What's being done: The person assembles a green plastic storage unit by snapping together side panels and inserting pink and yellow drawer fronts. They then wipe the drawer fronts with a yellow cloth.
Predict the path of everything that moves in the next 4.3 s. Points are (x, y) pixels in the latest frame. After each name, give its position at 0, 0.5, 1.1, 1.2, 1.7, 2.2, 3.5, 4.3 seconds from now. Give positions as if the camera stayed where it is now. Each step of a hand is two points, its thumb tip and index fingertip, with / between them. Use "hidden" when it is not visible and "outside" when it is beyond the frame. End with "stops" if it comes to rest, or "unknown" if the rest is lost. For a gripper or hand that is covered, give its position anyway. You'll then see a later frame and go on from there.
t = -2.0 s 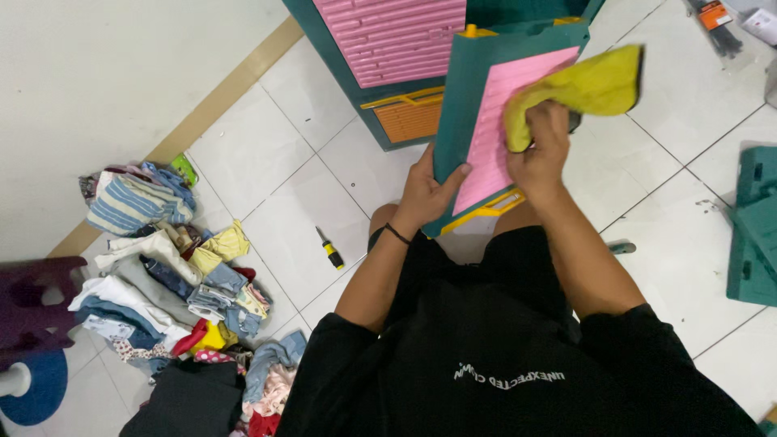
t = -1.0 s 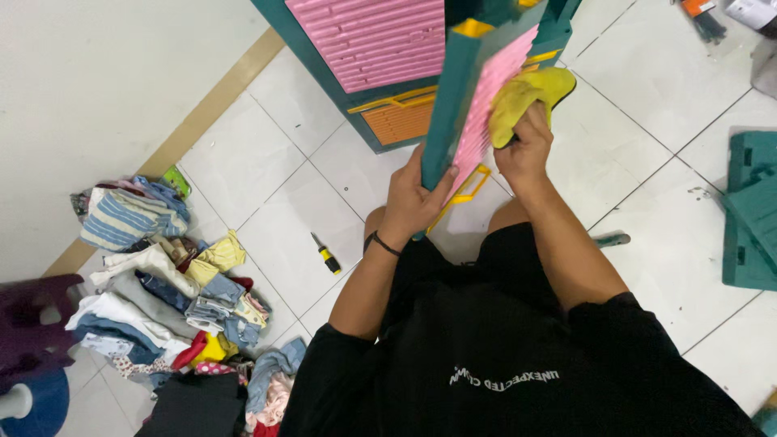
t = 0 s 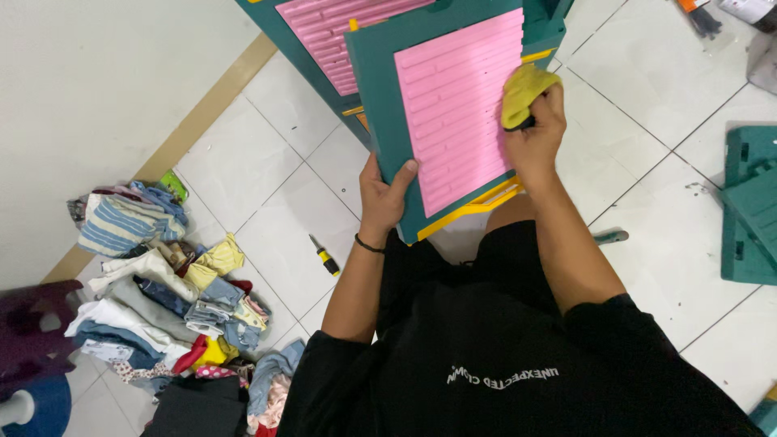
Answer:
yellow and grey cloth: (526, 92) (530, 86) (540, 83) (526, 89) (534, 109) (510, 106) (516, 131) (533, 120)
left hand: (417, 163)/(408, 141) (433, 174)/(423, 148) (426, 172)/(417, 147) (418, 167)/(410, 145) (423, 169)/(412, 138) (441, 176)/(430, 141) (426, 175)/(415, 147) (417, 180)/(407, 151)
right hand: (507, 106)/(510, 89) (488, 117)/(494, 100) (499, 110)/(504, 91) (509, 107)/(512, 89) (501, 126)/(507, 108) (506, 118)/(508, 102) (449, 180)/(440, 162) (517, 135)/(511, 116)

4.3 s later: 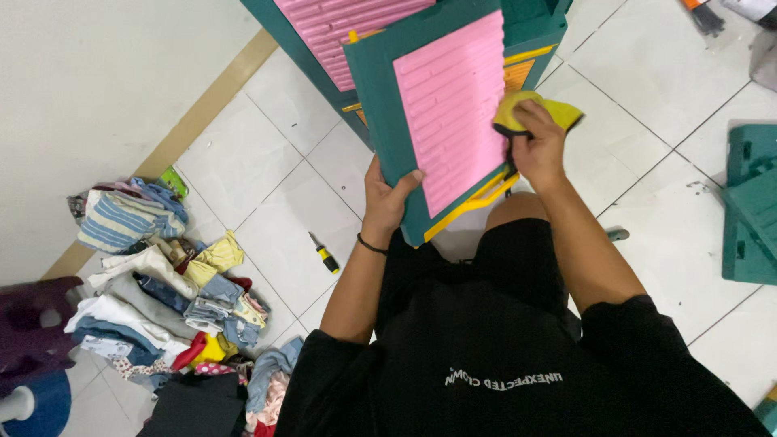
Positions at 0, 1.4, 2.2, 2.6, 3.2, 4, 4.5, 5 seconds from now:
green and pink door panel with yellow handle: (442, 115) (493, 120) (497, 99) (498, 89) (501, 99) (507, 71) (506, 75) (513, 92)
yellow and grey cloth: (537, 113) (577, 145) (583, 144) (528, 143) (542, 154) (530, 160) (527, 166) (525, 168)
left hand: (419, 171)/(409, 142) (446, 170)/(436, 173) (451, 162)/(442, 162) (452, 160)/(441, 161) (456, 161)/(444, 165) (461, 154)/(447, 156) (464, 153)/(452, 155) (470, 158)/(456, 159)
right hand: (520, 128)/(515, 109) (520, 161)/(511, 144) (535, 155)/(523, 133) (492, 182)/(476, 165) (494, 188)/(482, 163) (488, 184)/(475, 169) (481, 198)/(467, 186) (502, 202)/(487, 182)

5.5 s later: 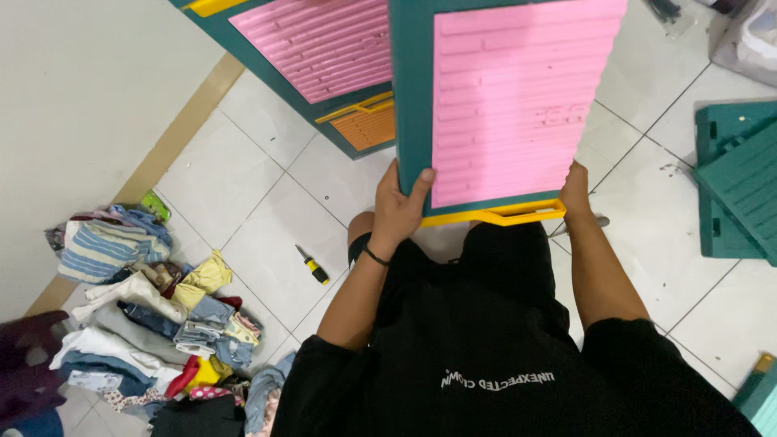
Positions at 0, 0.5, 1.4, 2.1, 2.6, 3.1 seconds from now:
green and pink door panel with yellow handle: (507, 103) (495, 144) (568, 80) (487, 44) (488, 20) (479, 17)
left hand: (432, 169)/(425, 156) (444, 187)/(424, 171) outside/(575, 420) (436, 103)/(414, 77) (433, 77)/(411, 52) (425, 68)/(402, 47)
right hand: (548, 172)/(549, 151) (546, 156)/(584, 107) (610, 105)/(618, 90) (549, 19)/outside outside outside

